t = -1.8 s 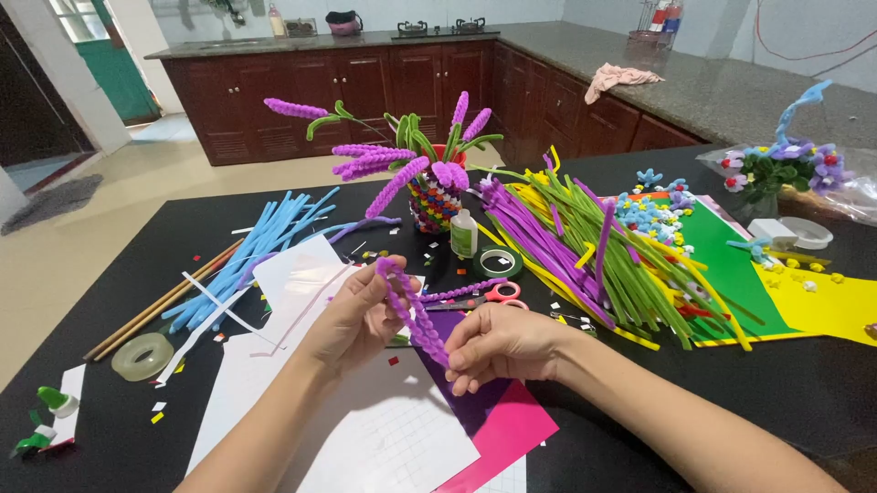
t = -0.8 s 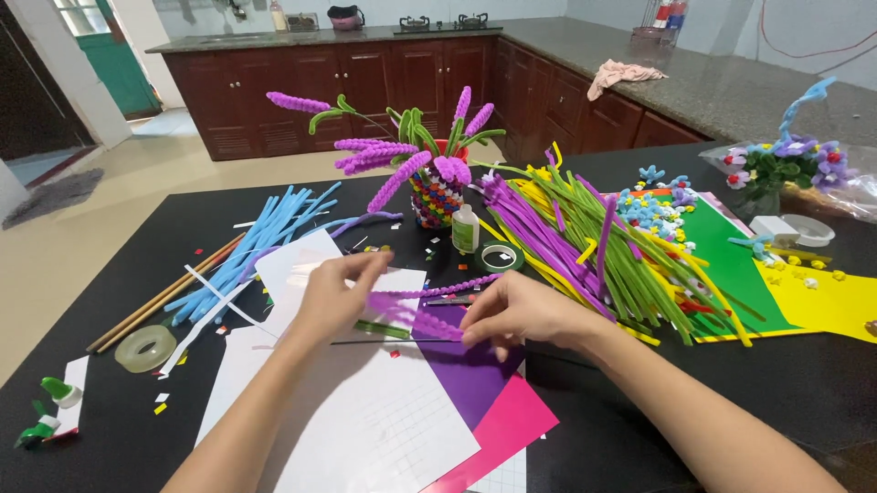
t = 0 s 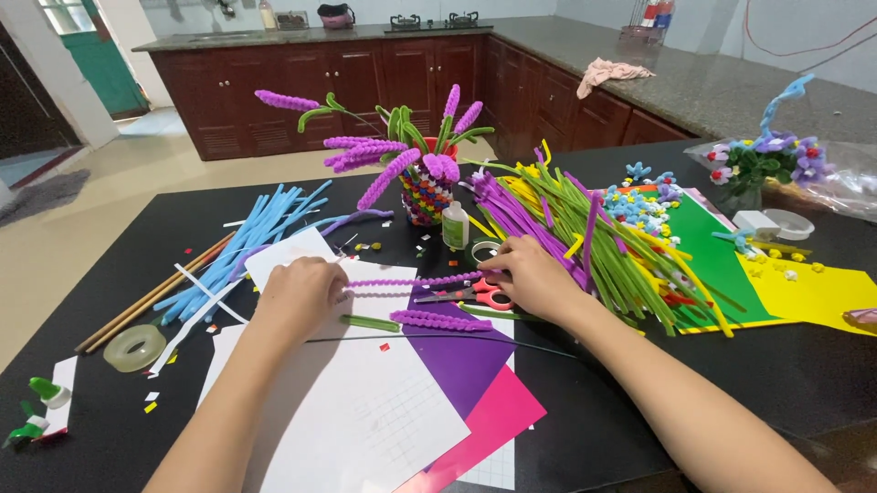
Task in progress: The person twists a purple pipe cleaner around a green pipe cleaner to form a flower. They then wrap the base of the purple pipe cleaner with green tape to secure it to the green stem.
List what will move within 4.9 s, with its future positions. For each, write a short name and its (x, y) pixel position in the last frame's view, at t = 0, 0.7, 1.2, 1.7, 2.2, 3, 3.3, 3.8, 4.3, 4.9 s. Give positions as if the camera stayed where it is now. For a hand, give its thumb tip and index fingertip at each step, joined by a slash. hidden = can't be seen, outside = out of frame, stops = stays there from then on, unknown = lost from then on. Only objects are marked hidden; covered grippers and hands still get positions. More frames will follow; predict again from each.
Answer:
twisted purple pipe cleaner: (441, 322) (441, 322) (441, 322) (441, 322) (441, 322) (441, 322) (441, 322) (441, 322) (436, 293) (442, 313)
twisted purple pipe cleaner: (415, 282) (423, 245) (417, 249) (412, 251) (400, 303) (406, 318) (411, 312) (357, 290) (404, 337) (427, 358)
left hand: (331, 290)/(340, 280) (442, 293)/(442, 294) (436, 298)/(434, 301) (436, 301)/(435, 297) (420, 341)/(442, 314) (371, 277)/(398, 273) (390, 261)/(408, 266) (371, 245)/(380, 241) (414, 291)/(424, 288) (423, 268)/(432, 275)
right hand: (491, 282)/(482, 273) (439, 296)/(442, 302) (438, 298)/(445, 310) (443, 300)/(445, 300) (441, 356)/(432, 355) (442, 363)/(428, 361) (438, 359)/(426, 356) (441, 302)/(439, 293) (453, 317)/(453, 308) (440, 309)/(439, 307)

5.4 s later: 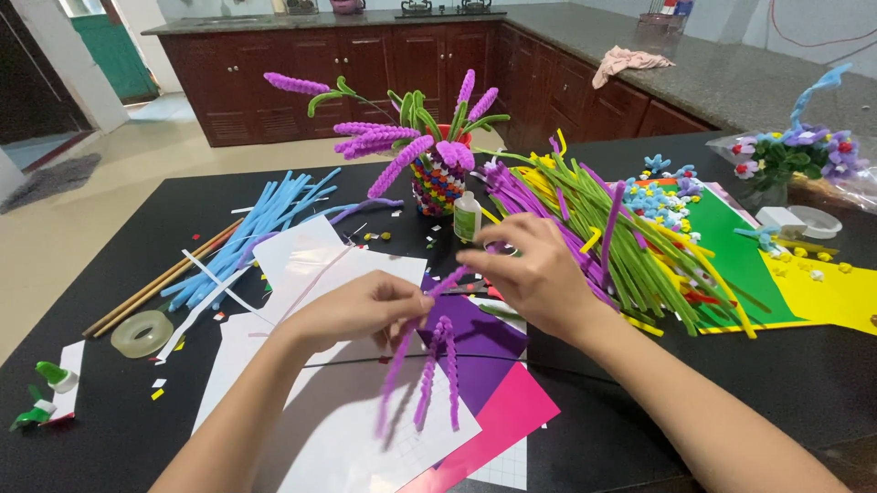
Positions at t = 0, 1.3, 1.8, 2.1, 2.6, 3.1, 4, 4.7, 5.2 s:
twisted purple pipe cleaner: (412, 323) (425, 292) (445, 282) (439, 276) (434, 287) (427, 259) (458, 270) (387, 224) (414, 244)
twisted purple pipe cleaner: (438, 370) (472, 315) (471, 299) (462, 314) (439, 322) (463, 290) (461, 283) (463, 274) (468, 278)
left hand: (431, 302)/(428, 335) (441, 287)/(446, 287) (465, 291)/(456, 268) (459, 292)/(455, 267) (444, 314)/(449, 282) (419, 261)/(432, 240) (456, 286)/(449, 260) (386, 230)/(373, 205) (420, 249)/(405, 219)
right hand: (480, 261)/(461, 258) (470, 303)/(460, 298) (466, 274)/(453, 266) (462, 275)/(447, 273) (459, 297)/(445, 289) (483, 254)/(475, 278) (452, 290)/(442, 278) (467, 279)/(448, 273) (462, 276)/(455, 280)

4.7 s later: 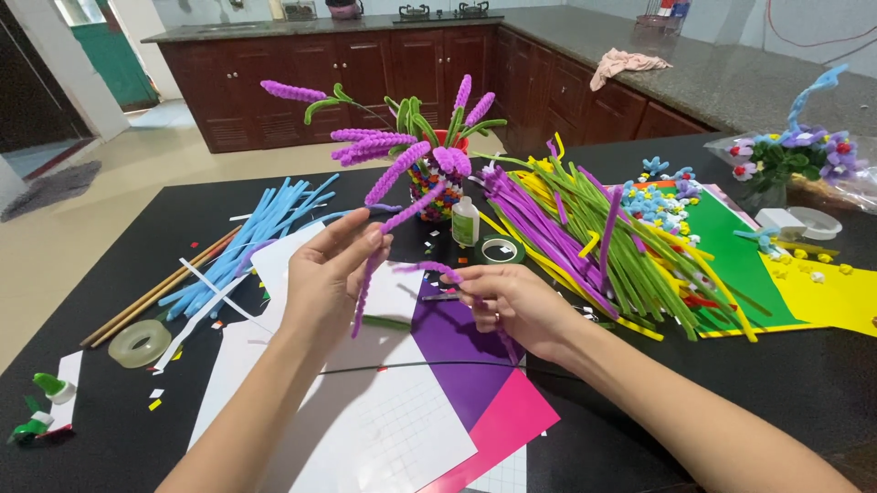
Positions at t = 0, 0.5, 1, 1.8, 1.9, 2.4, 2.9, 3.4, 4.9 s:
twisted purple pipe cleaner: (381, 233) (408, 253) (449, 279) (453, 289) (453, 289) (450, 301) (450, 301) (460, 296) (460, 285)
twisted purple pipe cleaner: (459, 281) (464, 285) (462, 292) (462, 297) (463, 297) (457, 310) (454, 312) (450, 309) (446, 284)
left hand: (382, 237)/(369, 212) (416, 257)/(401, 226) (454, 290)/(441, 266) (451, 284)/(438, 251) (442, 276)/(443, 253) (451, 320)/(444, 311) (452, 324)/(448, 317) (449, 316)/(446, 308) (441, 299)/(452, 291)
right hand: (464, 286)/(445, 280) (459, 282)/(452, 287) (454, 290)/(440, 285) (457, 293)/(442, 291) (457, 292)/(441, 291) (449, 312)/(443, 308) (452, 307)/(448, 314) (458, 306)/(457, 321) (461, 288)/(459, 306)

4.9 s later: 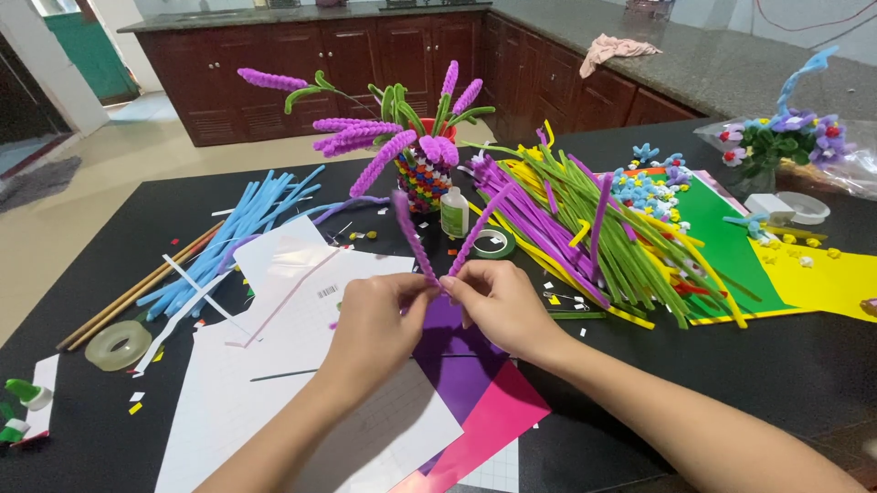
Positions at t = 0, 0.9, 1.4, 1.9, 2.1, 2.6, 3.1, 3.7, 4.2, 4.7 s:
twisted purple pipe cleaner: (448, 278) (445, 266) (449, 276) (442, 280) (443, 275) (440, 279) (446, 277) (446, 291) (460, 260) (440, 293)
twisted purple pipe cleaner: (433, 277) (436, 266) (437, 283) (434, 272) (431, 278) (429, 275) (439, 280) (441, 285) (449, 255) (437, 285)
left hand: (429, 292)/(440, 284) (451, 273)/(451, 271) (447, 292)/(447, 283) (442, 280)/(437, 277) (446, 277)/(442, 276) (441, 273)/(443, 274) (434, 270)/(434, 270) (441, 291)/(441, 280) (323, 222)/(323, 227) (436, 289)/(436, 269)
right hand: (449, 281)/(447, 299) (446, 263)/(444, 276) (448, 280)/(453, 294) (446, 271)/(445, 285) (449, 271)/(443, 280) (453, 272)/(442, 266) (463, 263)/(445, 257) (450, 274)/(439, 274) (473, 249)/(463, 246) (445, 279)/(435, 276)

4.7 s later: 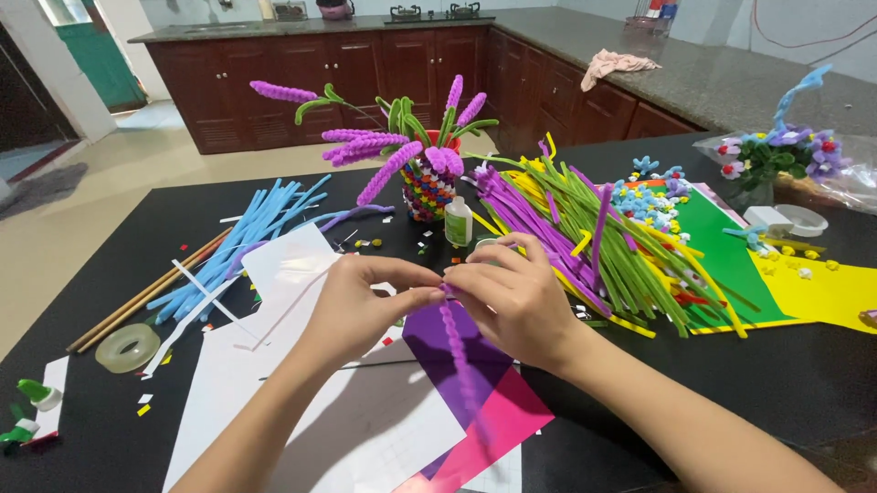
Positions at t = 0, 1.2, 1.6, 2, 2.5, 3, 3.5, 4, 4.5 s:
twisted purple pipe cleaner: (447, 299) (449, 312) (469, 321) (461, 348) (462, 346) (463, 356) (449, 339) stops
twisted purple pipe cleaner: (444, 290) (434, 314) (437, 321) (438, 348) (448, 346) (456, 356) (445, 339) stops
left hand: (443, 294)/(443, 275) (446, 282)/(443, 261) (442, 281)/(448, 266) (436, 287)/(446, 283) (446, 290)/(456, 263) (441, 292)/(454, 277) (431, 275)/(426, 257) (431, 283)/(427, 264) (431, 274)/(425, 257)
right hand: (452, 284)/(442, 282) (447, 276)/(426, 275) (439, 275)/(414, 287) (428, 288)/(417, 298) (437, 308)/(419, 275) (441, 317)/(421, 269) (427, 319)/(412, 293) (443, 318)/(437, 305) (438, 283)/(413, 315)

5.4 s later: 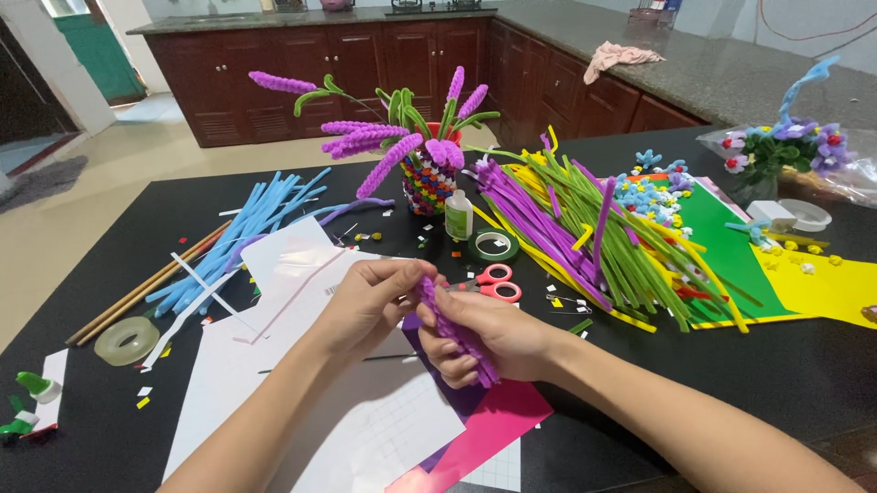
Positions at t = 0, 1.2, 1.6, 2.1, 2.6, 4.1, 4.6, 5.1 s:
twisted purple pipe cleaner: (456, 333) (457, 335) (449, 310) (454, 272) (450, 299) (444, 296) (459, 324) (456, 326)
twisted purple pipe cleaner: (454, 333) (454, 335) (446, 310) (454, 272) (450, 299) (444, 296) (459, 324) (456, 326)
left hand: (419, 263)/(436, 262) (428, 266)/(455, 277) (421, 253)/(443, 240) (460, 297)/(450, 262) (443, 316)/(453, 289) (429, 290)/(433, 271) (419, 288)/(426, 271) (422, 279)/(407, 218)
right hand: (438, 285)/(428, 323) (438, 298)/(436, 333) (435, 276)/(420, 288) (451, 258)/(430, 255) (430, 320)/(438, 233) (438, 286)/(446, 315) (445, 301)/(447, 333) (443, 314)/(436, 338)

